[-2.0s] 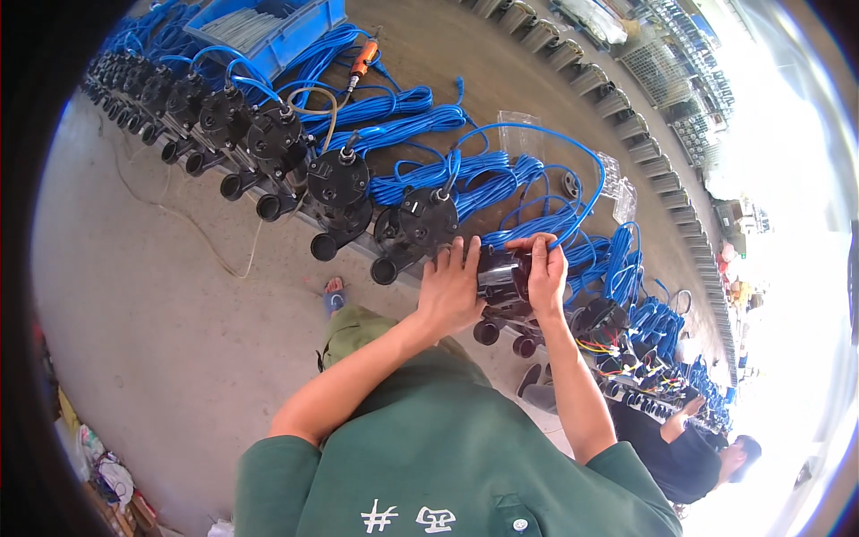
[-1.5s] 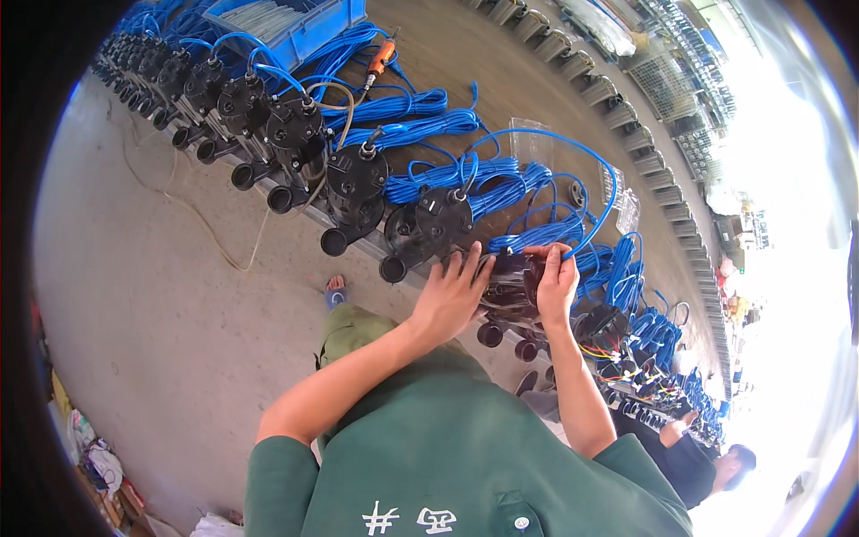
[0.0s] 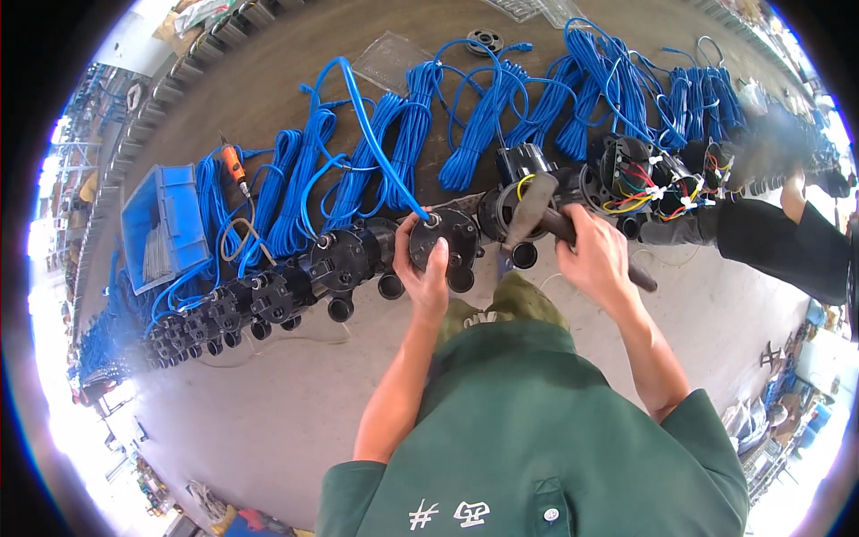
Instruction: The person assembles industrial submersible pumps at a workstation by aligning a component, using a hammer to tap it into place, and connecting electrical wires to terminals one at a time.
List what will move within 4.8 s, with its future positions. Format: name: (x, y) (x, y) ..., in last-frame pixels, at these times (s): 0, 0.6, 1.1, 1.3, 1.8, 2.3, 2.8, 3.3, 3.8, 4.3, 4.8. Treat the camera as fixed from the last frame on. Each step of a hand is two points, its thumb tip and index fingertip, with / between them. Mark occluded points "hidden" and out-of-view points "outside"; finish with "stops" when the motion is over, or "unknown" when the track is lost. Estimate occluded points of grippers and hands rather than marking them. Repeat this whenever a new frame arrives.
steel hammer: (540, 212) (556, 246) (553, 227) (447, 261) (500, 229) (457, 226) (481, 251) (570, 234) (601, 218) (558, 235) (550, 222)
left hand: (439, 242)/(424, 214) (443, 249)/(428, 214) (457, 255)/(421, 210) (481, 268)/(431, 211) (486, 259)/(431, 209) (481, 260)/(424, 210) (481, 262)/(428, 214) (473, 283)/(422, 252) (478, 273)/(472, 272) (471, 268)/(459, 253) (472, 269)/(458, 251)
right hand: (565, 241)/(567, 218) (544, 276)/(550, 279) (516, 276)/(517, 250) (464, 287)/(475, 265) (515, 257)/(514, 236) (473, 265)/(490, 258) (479, 292)/(490, 268) (552, 270)/(550, 278) (592, 247)/(571, 270) (559, 258)/(553, 283) (537, 259)/(535, 276)

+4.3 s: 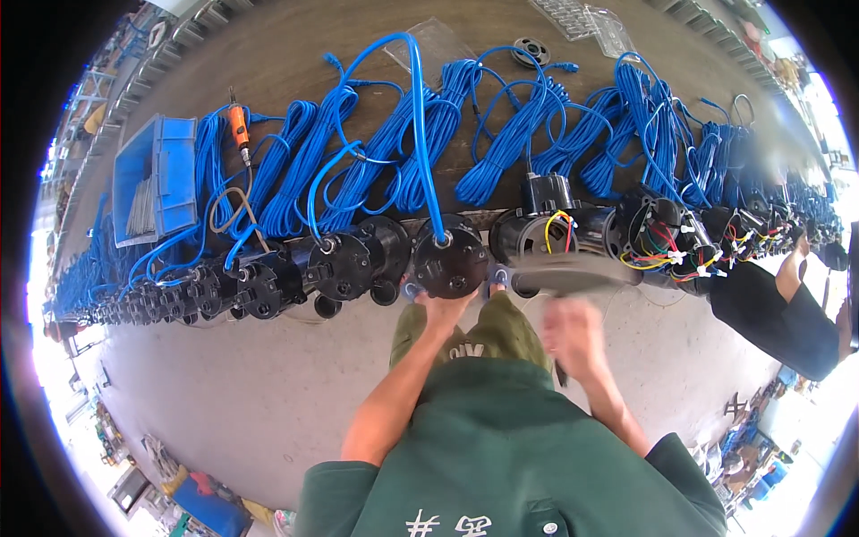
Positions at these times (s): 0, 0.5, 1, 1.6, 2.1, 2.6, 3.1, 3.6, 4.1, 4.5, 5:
steel hammer: (570, 275) (565, 260) (538, 280) (599, 256) (604, 260) (649, 258) (598, 258) (553, 298) (563, 292) (586, 294) (649, 310)
left hand: (467, 280)/(457, 263) (468, 281)/(456, 260) (473, 279)/(456, 253) (469, 280)/(459, 262) (470, 283)/(455, 264) (471, 286)/(459, 269) (473, 288)/(461, 279) (471, 286)/(452, 266) (471, 289)/(453, 268) (427, 314)/(416, 321) (567, 297)/(564, 289)
right hand: (567, 299)/(556, 322) (545, 297)/(539, 312) (549, 295)/(544, 320) (582, 285)/(577, 310) (590, 285)/(588, 300) (623, 286)/(608, 305) (573, 290)/(577, 311) (533, 326)/(547, 334) (540, 322)/(557, 331) (557, 320)/(571, 329) (641, 323)/(650, 320)

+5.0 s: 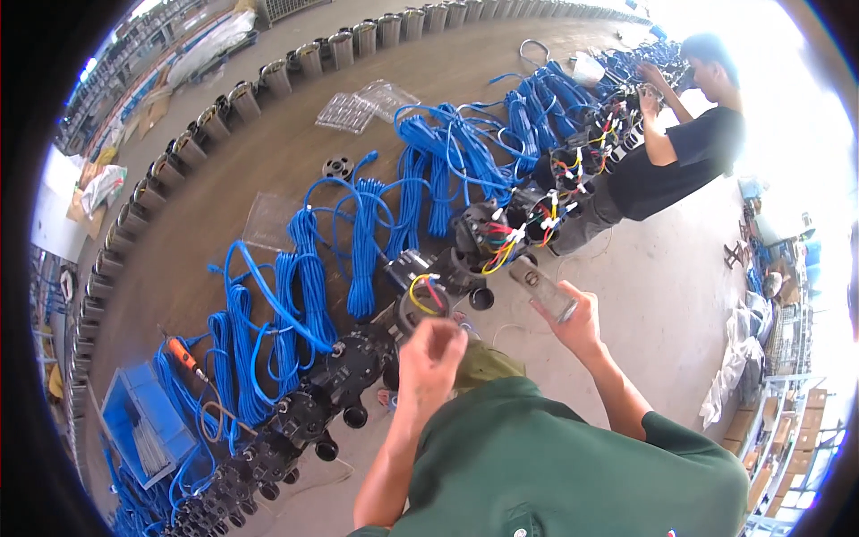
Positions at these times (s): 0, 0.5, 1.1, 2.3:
steel hammer: (542, 289) (585, 237) (541, 178) (559, 200)
black pump cap with blue cable: (481, 234) (454, 228) (514, 201) hidden
black pump cap with blue cable: (532, 215) (532, 215) (532, 215) (501, 163)
left hand: (458, 334)/(454, 331) (425, 225)/(431, 202) (494, 203)/(494, 185) (482, 165)/(476, 153)
right hand: (544, 303)/(550, 295) (571, 249)/(569, 242) (548, 193)/(555, 193) (568, 212)/(578, 197)

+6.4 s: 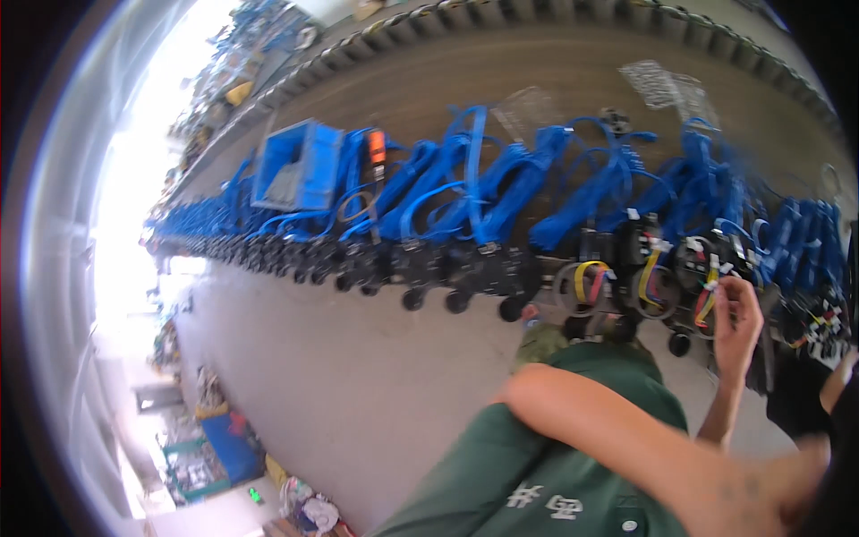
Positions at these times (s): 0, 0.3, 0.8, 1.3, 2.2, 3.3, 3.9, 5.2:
black pump cap with blue cable: (596, 248) (591, 240) (595, 214) (607, 246) (606, 269) (608, 259) (586, 285) (575, 289)
right hand: (718, 290)/(720, 286) (729, 303)/(733, 300) (664, 249)/(660, 242) (602, 204)/(596, 216) (616, 214)/(607, 216) (629, 206)/(621, 204) (619, 228)/(614, 229) (729, 264)/(728, 248)

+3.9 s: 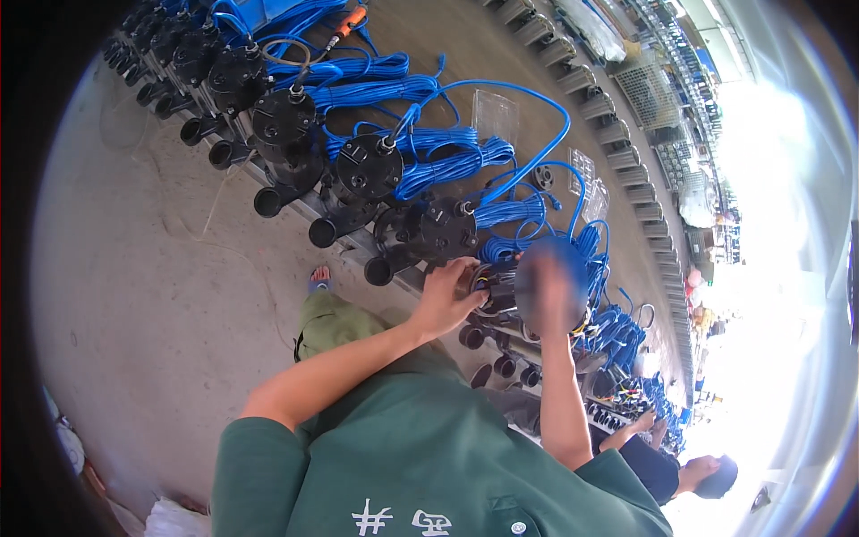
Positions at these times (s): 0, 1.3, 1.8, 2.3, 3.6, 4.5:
steel hammer: (626, 373) (626, 373) (578, 370) (542, 353) (590, 317) (618, 343)
left hand: (481, 296)/(480, 263) (492, 291)/(493, 260) (484, 294)/(489, 261) (488, 293)/(491, 260) (494, 329)/(502, 265) (490, 326)/(504, 267)
right hand: (541, 260)/(533, 257) (603, 327)/(605, 317) (574, 388)/(582, 384) (529, 371)/(527, 370) (575, 340)/(559, 336) (577, 354)/(571, 344)

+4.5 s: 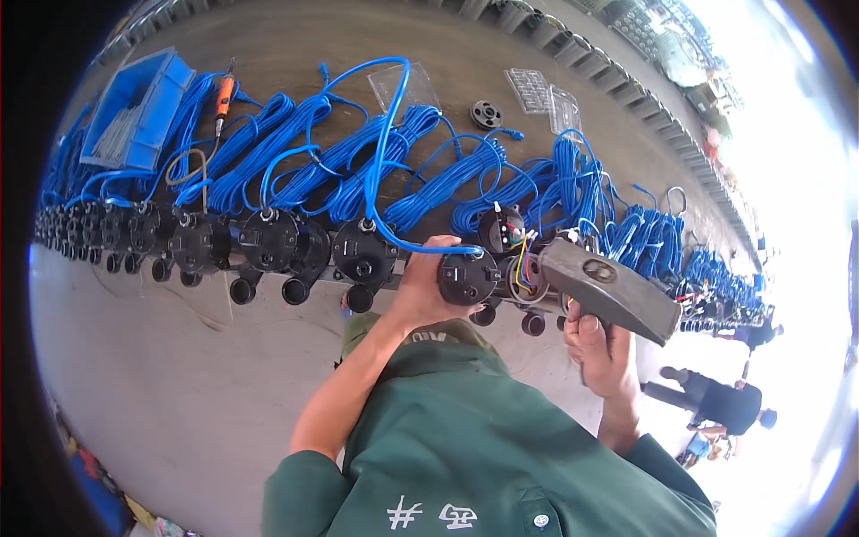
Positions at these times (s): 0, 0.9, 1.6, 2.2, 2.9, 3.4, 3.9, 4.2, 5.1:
steel hammer: (608, 290) (550, 310) (507, 384) (486, 360) (483, 376) (509, 359) (620, 306) (617, 294) (637, 298)
black pump cap with blue cable: (502, 231) (502, 231) (502, 231) (502, 231) (502, 231) (502, 231) (502, 231) (466, 212) (523, 214)
black pump cap with blue cable: (568, 252) (568, 252) (568, 252) (568, 252) (568, 252) (568, 252) (568, 252) (568, 252) (578, 235)
left hand: (477, 307)/(462, 243) (436, 326)/(416, 289) (437, 312)/(427, 305) (433, 327)/(426, 324) (436, 313)/(425, 320) (413, 332)/(399, 321) (554, 273)/(558, 257) (480, 203)/(466, 189) (507, 206)/(509, 189)
right hand: (562, 318)/(556, 304) (537, 337)/(536, 352) (498, 375)/(508, 367) (489, 367)/(497, 358) (479, 371)/(492, 361) (506, 364)/(517, 360) (607, 321)/(618, 325) (605, 312)/(619, 301) (573, 224)/(582, 208)

